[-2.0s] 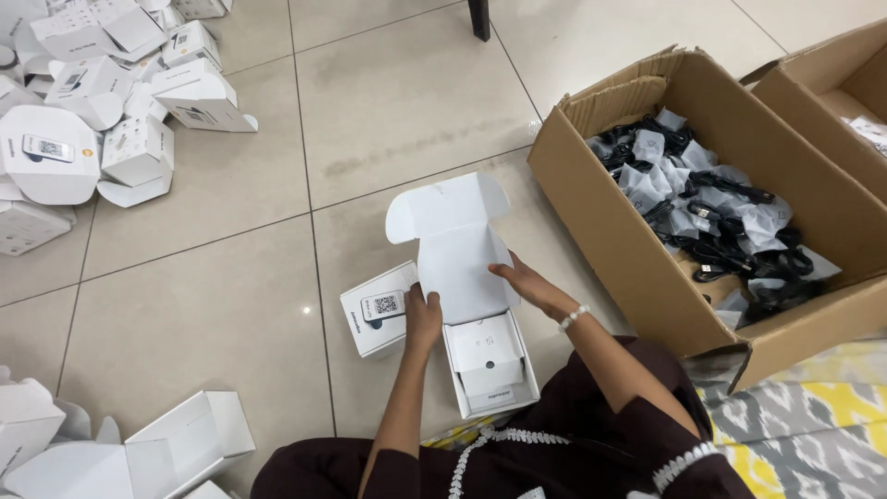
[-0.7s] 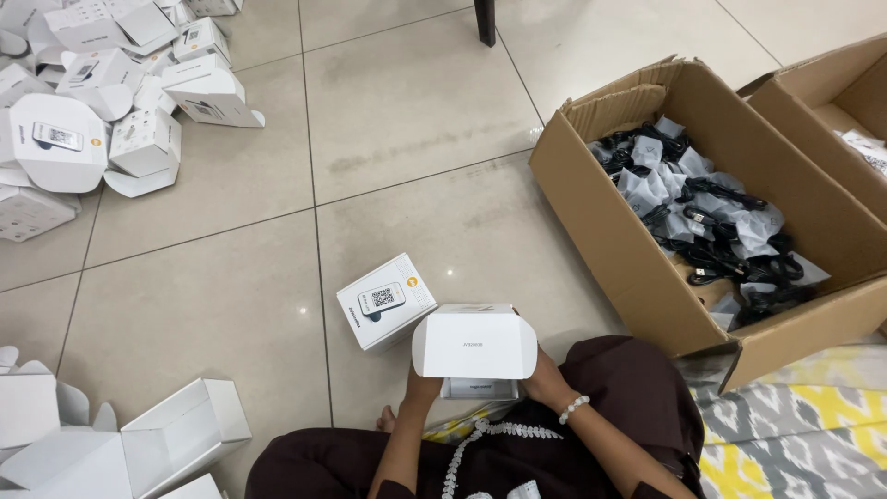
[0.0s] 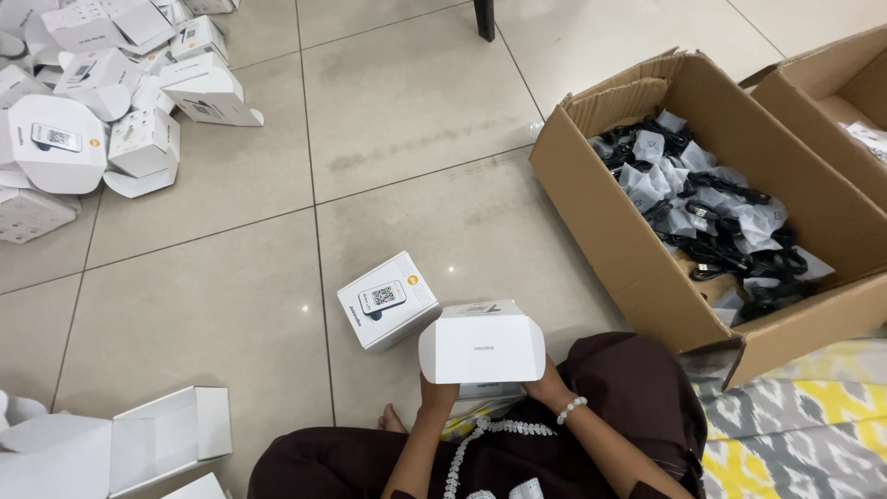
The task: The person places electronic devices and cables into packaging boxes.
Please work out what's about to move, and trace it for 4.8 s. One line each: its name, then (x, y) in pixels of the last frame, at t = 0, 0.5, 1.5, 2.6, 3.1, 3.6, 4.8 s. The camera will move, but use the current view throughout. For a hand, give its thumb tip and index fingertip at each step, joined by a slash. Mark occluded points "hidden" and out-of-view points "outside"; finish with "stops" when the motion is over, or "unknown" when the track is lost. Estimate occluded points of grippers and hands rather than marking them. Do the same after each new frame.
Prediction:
white JioVoiceBox product box: (481, 351) (479, 351) (481, 332) (488, 345) (490, 356) (611, 345) (821, 414)
left hand: (457, 356)/(453, 349) (456, 360)/(449, 342) (461, 405)/(445, 338) (477, 361)/(447, 313) (466, 391)/(444, 325) (582, 382)/(525, 289) (391, 309)/(364, 286)
right hand: (511, 362)/(511, 351) (507, 373)/(510, 349) (519, 401)/(504, 338) (519, 357)/(517, 310) (520, 378)/(529, 315) (682, 406)/(701, 362) (508, 308)/(507, 289)

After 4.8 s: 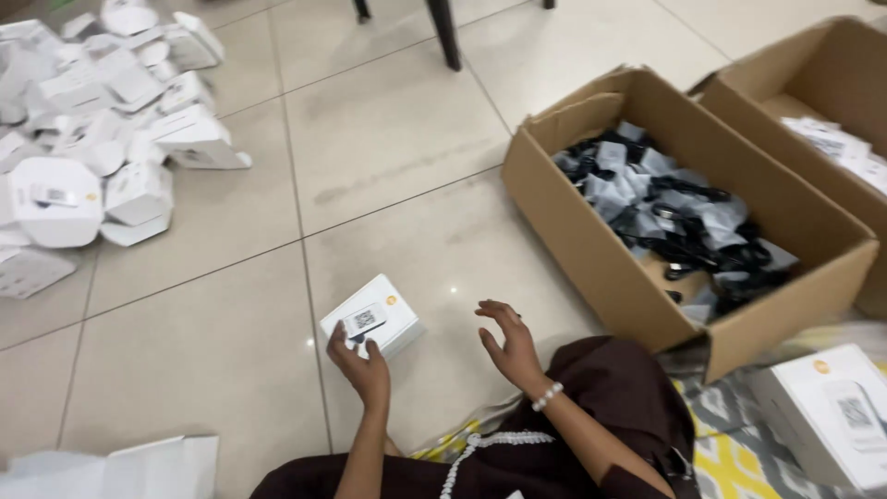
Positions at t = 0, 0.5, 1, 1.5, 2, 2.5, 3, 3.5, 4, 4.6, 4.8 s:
white JioVoiceBox product box: (371, 322) (429, 356) (451, 343) (419, 331) (453, 351) (466, 354) (469, 356) (471, 359) (461, 374) (456, 358) (456, 358)
white cardboard insert: hidden hidden hidden hidden hidden (459, 354) (459, 354) (477, 361) (479, 338) (385, 398) (379, 401)
left hand: (368, 342)/(339, 322) (408, 397)/(366, 371) (404, 379)/(399, 348) (432, 378)/(414, 366) (435, 380)/(442, 379) (453, 395)/(453, 387) (464, 399)/(422, 372) (498, 384)/(480, 314) (479, 375)/(453, 314) (405, 405)/(371, 362) (421, 377)/(391, 335)
right hand: (481, 331)/(477, 313) (461, 341)/(475, 345) (468, 315)/(458, 295) (454, 354)/(445, 357) (482, 385)/(486, 378) (489, 291)/(465, 287) (486, 295)/(493, 273) (508, 328)/(496, 330) (500, 348)/(494, 325) (474, 364)/(465, 359) (476, 374)/(469, 356)

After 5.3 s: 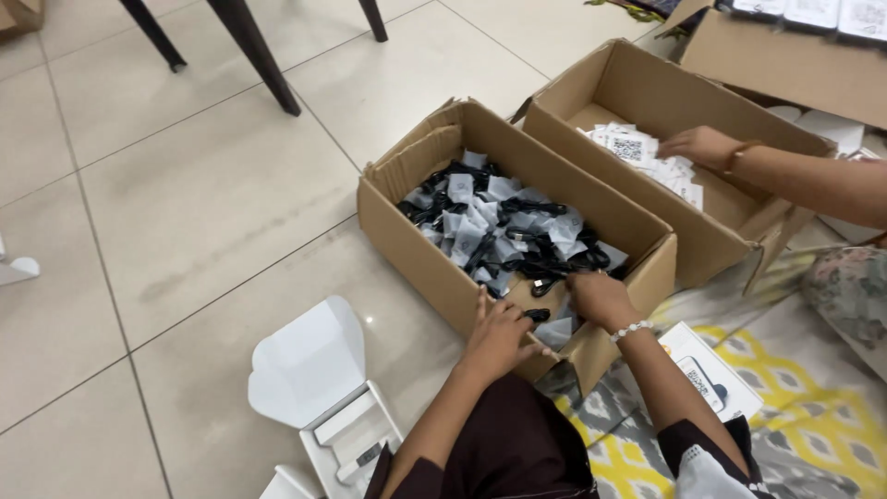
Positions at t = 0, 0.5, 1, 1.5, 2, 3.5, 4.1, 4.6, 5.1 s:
coiled black USB cable: hidden hidden (516, 262) (361, 420) (367, 422) (334, 435) stops
adapter in translucent pouch: hidden hidden hidden hidden hidden (439, 360) (338, 461) (366, 456) (381, 453)
left hand: (542, 351)/(527, 330) (557, 377)/(542, 364) (530, 351)/(523, 323) (347, 436)/(347, 416) (354, 428)/(358, 432) (439, 386)/(436, 360) (330, 471)/(335, 439) (374, 455)/(366, 444) (386, 460)/(370, 445)
right hand: (569, 302)/(568, 288) (557, 287)/(545, 270) (522, 266)/(520, 252) (378, 419)/(374, 404) (385, 421)/(386, 419) (452, 362)/(461, 284) (356, 448)/(344, 441) (387, 494)/(369, 450) (396, 476)/(383, 453)

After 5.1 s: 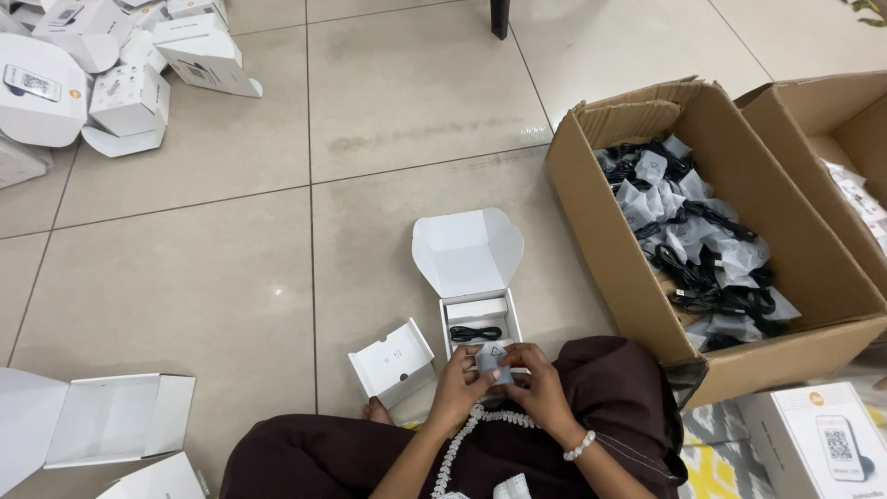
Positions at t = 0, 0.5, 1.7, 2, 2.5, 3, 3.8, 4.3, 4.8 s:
white cardboard insert: (392, 363) (392, 363) (390, 362) (397, 357) (446, 316) (483, 319) (483, 316) (483, 322) (486, 333)
adapter in translucent pouch: (495, 362) (479, 337) (475, 321) hidden hidden hidden hidden hidden hidden
left hand: (495, 370)/(482, 352) (457, 335)/(459, 334) (442, 366)/(417, 310) (378, 396)/(351, 336) (411, 346)/(398, 274) (462, 346)/(450, 282) (470, 343)/(440, 266) (468, 351)/(460, 283) (448, 278)/(438, 273)
right hand: (504, 386)/(502, 361) (487, 358)/(487, 337) (484, 337)/(478, 312) (458, 326)/(451, 298) (495, 340)/(482, 259) (526, 338)/(513, 274) (510, 336)/(523, 258) (506, 348)/(504, 269) (520, 244)/(527, 244)

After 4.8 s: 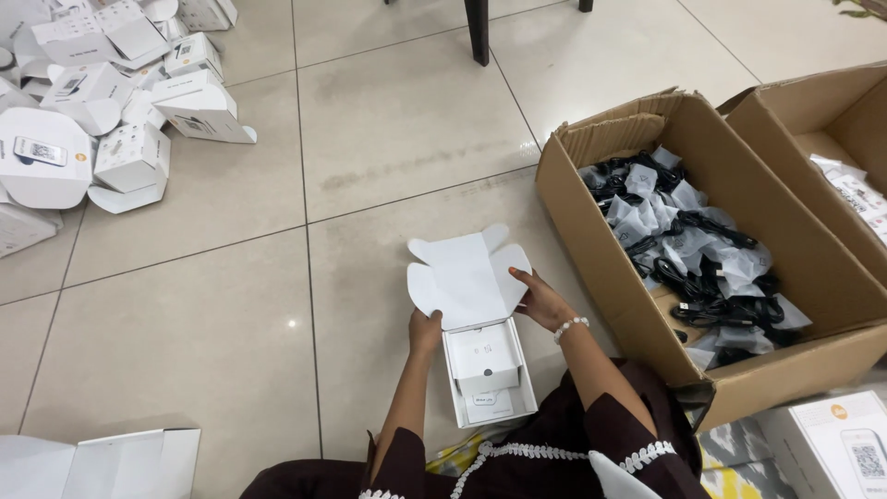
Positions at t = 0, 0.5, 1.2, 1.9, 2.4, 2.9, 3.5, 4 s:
white JioVoiceBox product box: (484, 353) (488, 351) (495, 353) (483, 359) (474, 331) (478, 360) (477, 363) (553, 329)
left hand: (444, 306)/(435, 301) (463, 354)/(462, 345) (469, 388)/(424, 334) (450, 404)/(454, 366) (444, 382)/(443, 348) (439, 353)/(442, 339) (462, 385)/(432, 342) (509, 354)/(482, 306)
right hand: (511, 268)/(520, 265) (516, 353)/(514, 330) (541, 394)/(603, 306) (515, 399)/(508, 340) (514, 374)/(503, 332) (514, 332)/(505, 320) (506, 368)/(513, 324) (619, 385)/(618, 331)

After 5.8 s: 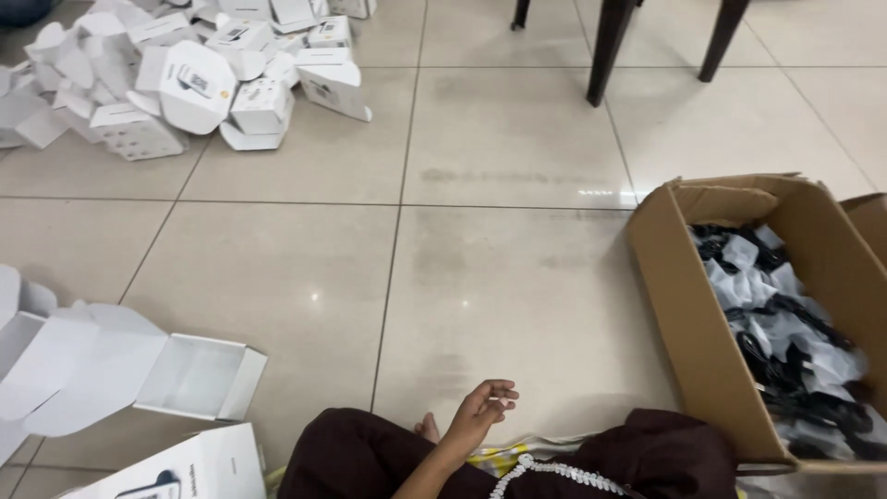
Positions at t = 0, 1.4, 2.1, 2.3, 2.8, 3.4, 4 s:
white JioVoiceBox product box: hidden (267, 188) (352, 248) (433, 293) (520, 352) (517, 343) (548, 368)
left hand: (506, 402)/(515, 386) (295, 231)/(276, 215) (369, 304)/(357, 266) (445, 362)/(438, 316) (490, 364)/(473, 355) (505, 376)/(483, 373) (490, 384)/(487, 355)
right hand: (740, 427)/(777, 414) (388, 346)/(381, 298) (395, 296)/(416, 275) (450, 312)/(472, 294) (554, 379)/(557, 365) (548, 365)/(535, 376) (557, 331)/(543, 303)

